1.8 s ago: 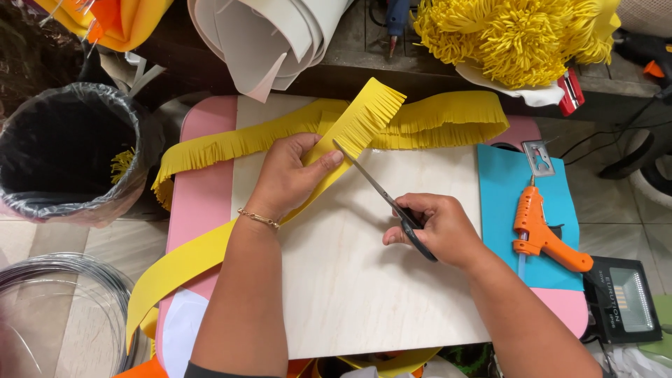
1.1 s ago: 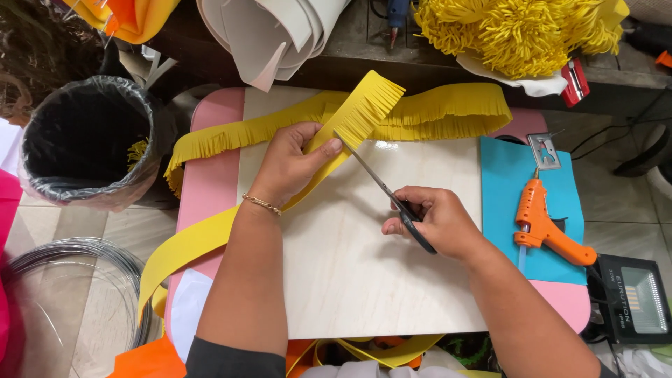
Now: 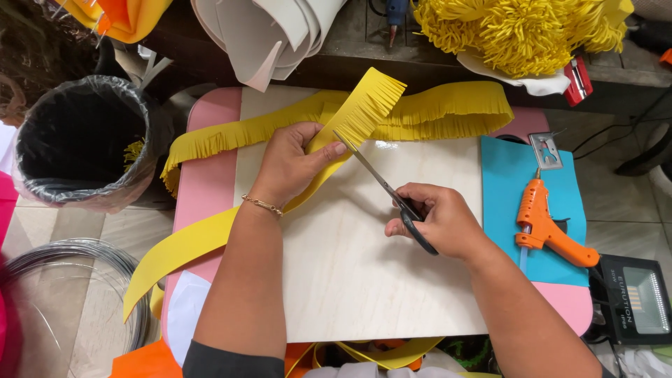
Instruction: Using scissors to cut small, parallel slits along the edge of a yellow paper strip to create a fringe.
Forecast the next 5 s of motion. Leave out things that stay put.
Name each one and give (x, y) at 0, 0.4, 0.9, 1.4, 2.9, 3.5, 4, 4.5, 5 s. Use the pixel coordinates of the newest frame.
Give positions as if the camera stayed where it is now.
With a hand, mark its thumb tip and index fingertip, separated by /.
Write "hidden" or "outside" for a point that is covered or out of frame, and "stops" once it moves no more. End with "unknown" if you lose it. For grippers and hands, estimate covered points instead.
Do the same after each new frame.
yellow paper strip, partly fringed: (322, 176) (322, 176) (320, 176) (318, 176) (320, 171) (320, 174) (311, 167) (319, 171) (321, 173)
left hand: (342, 147)/(336, 143) (342, 144)/(338, 141) (341, 144)/(337, 141) (340, 143)/(338, 142) (337, 134)/(337, 135) (340, 137)/(338, 137) (326, 127)/(325, 127) (336, 134)/(335, 133) (340, 136)/(340, 136)

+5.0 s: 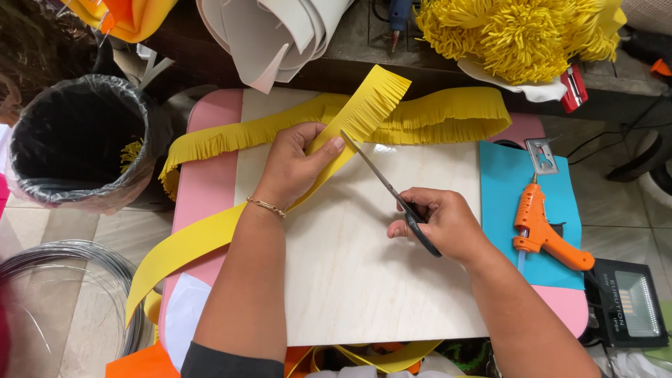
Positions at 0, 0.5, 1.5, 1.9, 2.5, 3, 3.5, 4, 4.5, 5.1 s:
left hand: (342, 140)/(341, 140) (342, 140)/(342, 140) (344, 140)/(343, 140) (338, 137)/(338, 136) (341, 140)/(341, 139) (327, 128)/(327, 129) (344, 138)/(341, 136) (341, 144)/(338, 142) stops

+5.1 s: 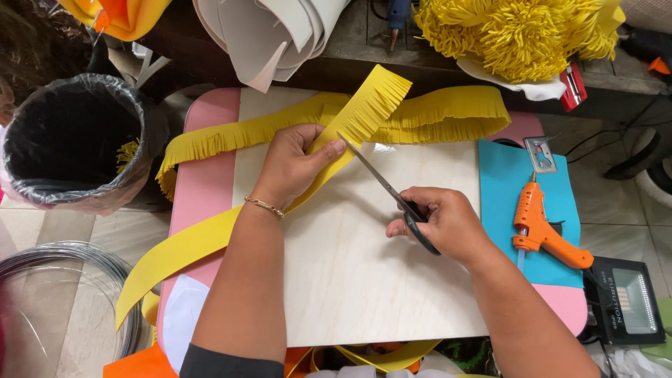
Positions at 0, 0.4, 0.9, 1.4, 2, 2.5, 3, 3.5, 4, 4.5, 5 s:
yellow paper strip, partly fringed: (322, 176) (309, 169) (320, 175) (322, 177) (323, 177) (315, 171) (322, 175) (319, 179) (314, 172) (320, 176) (322, 178)
left hand: (339, 144)/(335, 143) (318, 131)/(317, 133) (340, 137)/(338, 139) (345, 139)/(346, 138) (343, 142)/(343, 141) (336, 130)/(332, 131) (343, 139)/(339, 139) (340, 144)/(339, 145) (329, 131)/(328, 131) (341, 138)/(339, 137) (340, 144)/(339, 143)

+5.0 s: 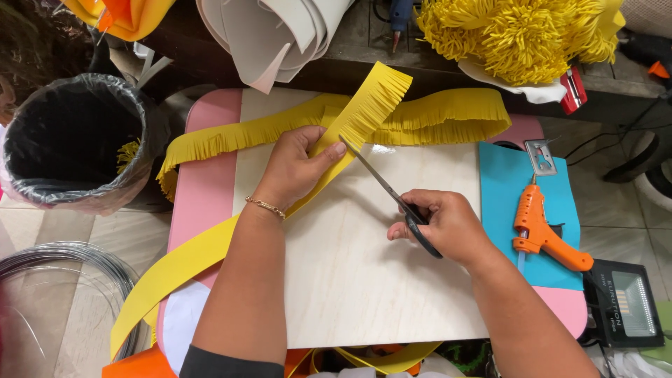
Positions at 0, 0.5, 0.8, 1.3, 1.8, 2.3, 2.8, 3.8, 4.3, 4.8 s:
left hand: (341, 145)/(341, 144) (334, 136)/(330, 134) (337, 145)/(333, 141) (348, 151)/(342, 145) (337, 145)/(337, 142) (328, 133)/(328, 134) (338, 138)/(337, 141) (337, 141)/(331, 138) (341, 142)/(336, 140) (333, 142)/(332, 143)

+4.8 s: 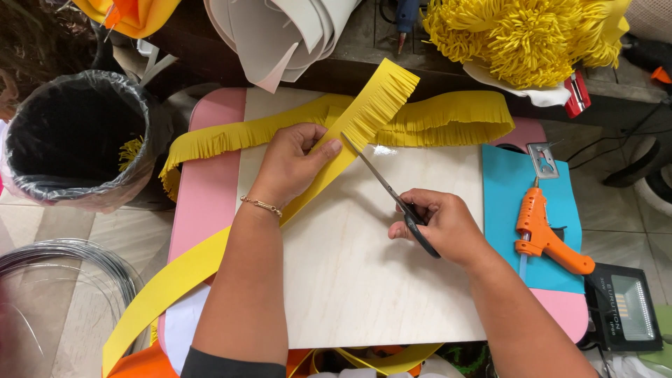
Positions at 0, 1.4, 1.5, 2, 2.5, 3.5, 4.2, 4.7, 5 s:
left hand: (337, 142)/(337, 143) (335, 135)/(334, 138) (335, 134)/(334, 138) (335, 139)/(336, 141) (338, 141)/(339, 143) (336, 137)/(337, 139) (339, 139)/(340, 140) (338, 141)/(338, 139) (324, 127)/(321, 128)

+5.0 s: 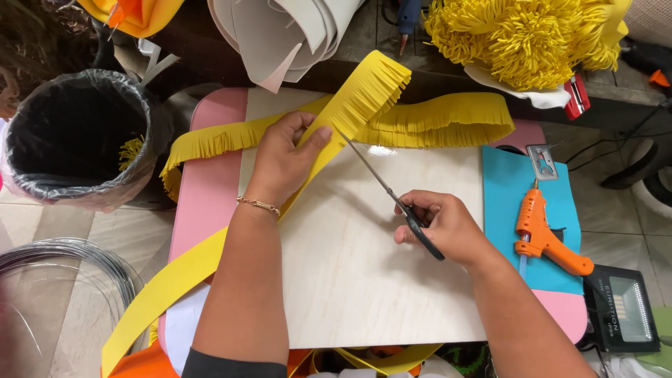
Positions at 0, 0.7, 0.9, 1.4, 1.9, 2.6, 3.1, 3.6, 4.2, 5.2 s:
left hand: (326, 127)/(323, 128) (328, 128)/(322, 121) (341, 140)/(332, 130) (348, 142)/(341, 134) (345, 140)/(338, 132) (350, 144)/(343, 136) (353, 141)/(345, 138) (349, 140)/(343, 139) (348, 139)/(342, 138) (332, 135)/(328, 134)

